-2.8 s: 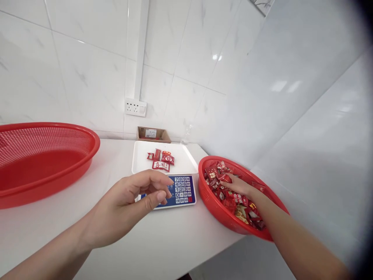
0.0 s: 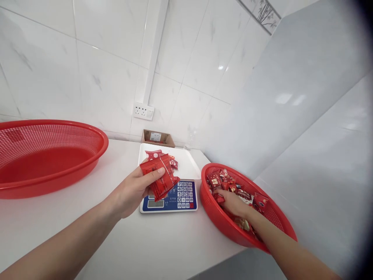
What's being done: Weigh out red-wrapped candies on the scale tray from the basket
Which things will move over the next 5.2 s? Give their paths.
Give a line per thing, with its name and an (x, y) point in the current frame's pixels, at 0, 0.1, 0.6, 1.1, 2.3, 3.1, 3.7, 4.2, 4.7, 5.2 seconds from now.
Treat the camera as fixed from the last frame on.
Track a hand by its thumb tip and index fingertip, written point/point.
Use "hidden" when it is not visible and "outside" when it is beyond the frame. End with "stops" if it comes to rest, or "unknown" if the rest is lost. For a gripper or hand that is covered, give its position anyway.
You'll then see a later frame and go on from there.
large red snack packet: (159, 176) (159, 176) (161, 177) (161, 179) (163, 181) (161, 178) (150, 171) stops
red candy with white dots: (154, 155) (153, 155) (156, 156) (158, 157) (157, 159) (151, 159) (145, 153) stops
silver and yellow snack packet: hidden hidden hidden hidden (227, 185) (183, 162) (168, 166) stops
left hand: (165, 167)/(170, 163) (165, 167)/(171, 164) (166, 168)/(171, 165) (168, 169)/(172, 168) (169, 172)/(174, 171) (165, 169)/(170, 162) (155, 162)/(158, 160) (158, 165)/(161, 161) (155, 162)/(159, 159) (154, 162)/(160, 158)
right hand: (222, 199)/(213, 193) (226, 193)/(221, 188) (210, 203)/(202, 192) (205, 185)/(202, 185) (225, 180)/(222, 179) (178, 161)/(183, 157) (174, 167)/(168, 166) (174, 168)/(171, 168) (175, 168)/(174, 171) (176, 169)/(174, 171)

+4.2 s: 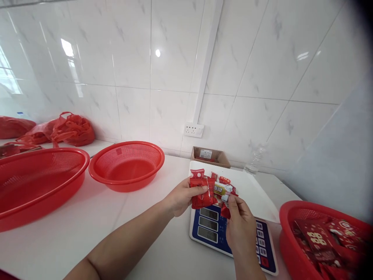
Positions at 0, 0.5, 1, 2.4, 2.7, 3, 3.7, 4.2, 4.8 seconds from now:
large red snack packet: (202, 192) (202, 191) (202, 190) (197, 185) (201, 187) (208, 189) (235, 208) (280, 217) (275, 215)
red candy with white dots: (198, 173) (195, 173) (195, 172) (190, 168) (198, 174) (205, 181) (223, 198) (270, 200) (266, 199)
silver and yellow snack packet: (223, 191) (223, 191) (223, 191) (227, 193) (217, 202) (215, 207) (250, 216) (297, 227) (289, 224)
red packet with round logo: (226, 210) (229, 212) (229, 212) (225, 211) (213, 214) hidden hidden hidden hidden
bunch of small red-and-white candies: hidden hidden hidden hidden hidden hidden (216, 191) (216, 191) (225, 192)
left hand: (210, 187)/(214, 183) (206, 183)/(211, 181) (206, 183)/(213, 180) (203, 177)/(202, 174) (209, 181)/(210, 178) (213, 191)/(219, 183) (201, 203)/(197, 173) (183, 187)/(175, 171) (235, 203)/(231, 180)
right hand: (231, 195)/(226, 194) (233, 196)/(231, 199) (234, 197)/(231, 199) (234, 194)/(227, 192) (221, 199)/(221, 185) (223, 202)/(218, 191) (254, 202)/(248, 196) (308, 217)/(296, 207) (301, 215)/(286, 201)

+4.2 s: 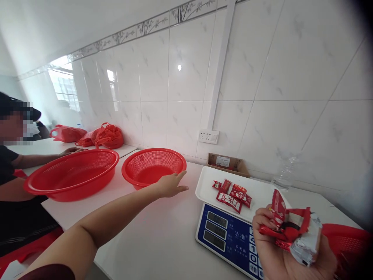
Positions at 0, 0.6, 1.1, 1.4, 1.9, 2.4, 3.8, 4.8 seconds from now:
large red snack packet: (288, 226) (287, 227) (287, 226) (285, 225) (289, 227) (291, 226) (256, 212) (246, 210)
red candy with white dots: (278, 208) (277, 208) (277, 209) (276, 208) (280, 209) (280, 210) (240, 198) (230, 190)
silver and yellow snack packet: (308, 240) (304, 239) (304, 238) (303, 237) (308, 236) (307, 235) (268, 220) (257, 214)
bunch of small red-and-white candies: (227, 198) (235, 199) (217, 176) (184, 156) (155, 169) stops
red candy packets with white print: (241, 195) (241, 195) (241, 195) (241, 195) (241, 195) (250, 195) hidden (164, 179)
left hand: (190, 188)/(185, 173) (246, 212)/(245, 189) (225, 182)/(219, 172) (190, 159)/(185, 157) (228, 198)/(220, 177) (266, 208)/(255, 187) (222, 177)/(219, 182) (239, 181)/(238, 187)
right hand: (321, 229)/(308, 218) (319, 229)/(302, 213) (318, 230)/(301, 212) (317, 229)/(298, 212) (319, 233)/(302, 213) (319, 233)/(296, 211) (271, 210)/(274, 208) (256, 206)/(260, 205)

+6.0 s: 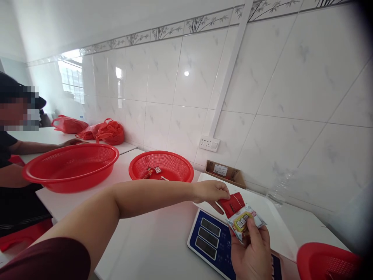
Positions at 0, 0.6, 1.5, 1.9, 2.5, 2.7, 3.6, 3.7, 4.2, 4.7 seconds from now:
large red snack packet: (231, 205) (230, 194) (222, 202) (216, 193) stops
silver and yellow snack packet: (246, 222) (244, 221) (253, 225) (251, 222) (245, 213) (245, 213) (238, 202) stops
red packet with round logo: hidden hidden hidden hidden (253, 236) (254, 236) (256, 237) (258, 237) (234, 211) (229, 212)
left hand: (230, 200)/(229, 199) (224, 181)/(222, 183) (229, 199)/(225, 198) (251, 231)/(236, 221) (237, 200)/(232, 195) (246, 207)/(238, 192) (252, 209)/(246, 199) (257, 232)/(249, 227) (221, 206)/(223, 209) (231, 213)/(229, 195)
right hand: (249, 214)/(252, 214) (246, 213)/(250, 216) (256, 219)/(256, 219) (252, 215)/(253, 217) (259, 223)/(269, 224) (258, 222)/(267, 223) (261, 225)/(269, 223) (263, 228)/(271, 223) (250, 219)/(262, 215) (252, 220)/(259, 218)

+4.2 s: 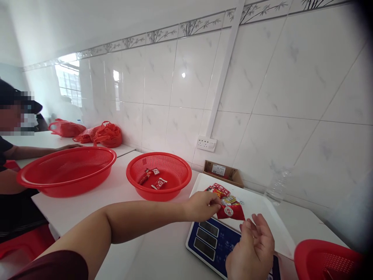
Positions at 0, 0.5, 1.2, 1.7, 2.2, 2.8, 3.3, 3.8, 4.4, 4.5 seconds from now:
red packet with round logo: (231, 211) (226, 212) (222, 206) (222, 206) (222, 206) (222, 206) (222, 206) (222, 206) hidden hidden
red candy packets with white print: (159, 184) (159, 184) (159, 184) (159, 184) (159, 184) hidden hidden (66, 194) stops
red plastic basket: (159, 176) (159, 176) (159, 176) (159, 176) (143, 182) (113, 184) (75, 186) stops
red plastic basket: (68, 171) (68, 171) (68, 171) (68, 171) (68, 171) (68, 171) (153, 163) (169, 166) stops
left hand: (219, 206)/(220, 209) (228, 213)/(226, 195) (238, 210)/(232, 193) (157, 180)/(159, 163) (119, 168)/(116, 166) unknown
right hand: (246, 218)/(258, 214) (248, 219)/(256, 217) (243, 218)/(251, 215) (177, 228)/(177, 220) (180, 225)/(179, 220) (179, 225)/(179, 220) (179, 225)/(178, 220) (179, 225)/(176, 220) stops

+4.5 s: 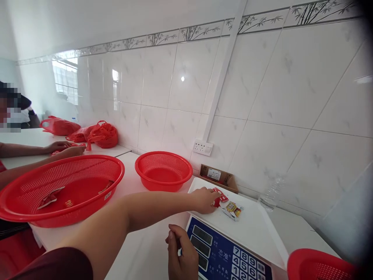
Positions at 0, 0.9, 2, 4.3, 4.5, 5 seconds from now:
handful of red-wrapped candies: hidden hidden hidden hidden outside (277, 225)
left hand: (217, 210)/(220, 198) (209, 187)/(206, 177) (214, 195)/(216, 187) (193, 190)/(196, 190) (194, 194)/(198, 195) (195, 199)/(198, 198)
right hand: (172, 233)/(167, 228) (167, 236)/(161, 233) (162, 238)/(155, 234) outside outside (266, 219)/(274, 212)

